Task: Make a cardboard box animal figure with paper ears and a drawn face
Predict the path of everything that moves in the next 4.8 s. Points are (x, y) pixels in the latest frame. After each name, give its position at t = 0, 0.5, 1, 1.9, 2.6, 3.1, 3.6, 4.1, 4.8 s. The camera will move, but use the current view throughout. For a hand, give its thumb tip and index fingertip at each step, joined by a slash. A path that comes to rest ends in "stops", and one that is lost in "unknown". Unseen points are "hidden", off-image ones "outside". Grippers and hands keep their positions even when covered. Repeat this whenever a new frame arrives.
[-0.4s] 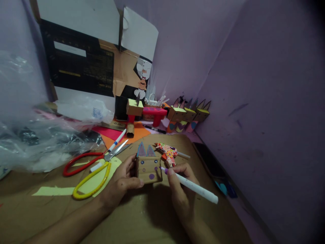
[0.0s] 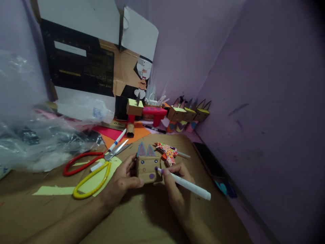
white marker with purple tip: (184, 183) (183, 183) (186, 183) (183, 184) (180, 183) (175, 186) (175, 186) (175, 183) (173, 185)
right hand: (165, 169)/(167, 178) (164, 170)/(166, 179) (166, 168)/(168, 178) (163, 170)/(164, 178) (158, 169)/(160, 177) (154, 173)/(156, 181) (155, 173)/(156, 180) (154, 171)/(157, 178) (152, 172)/(154, 180)

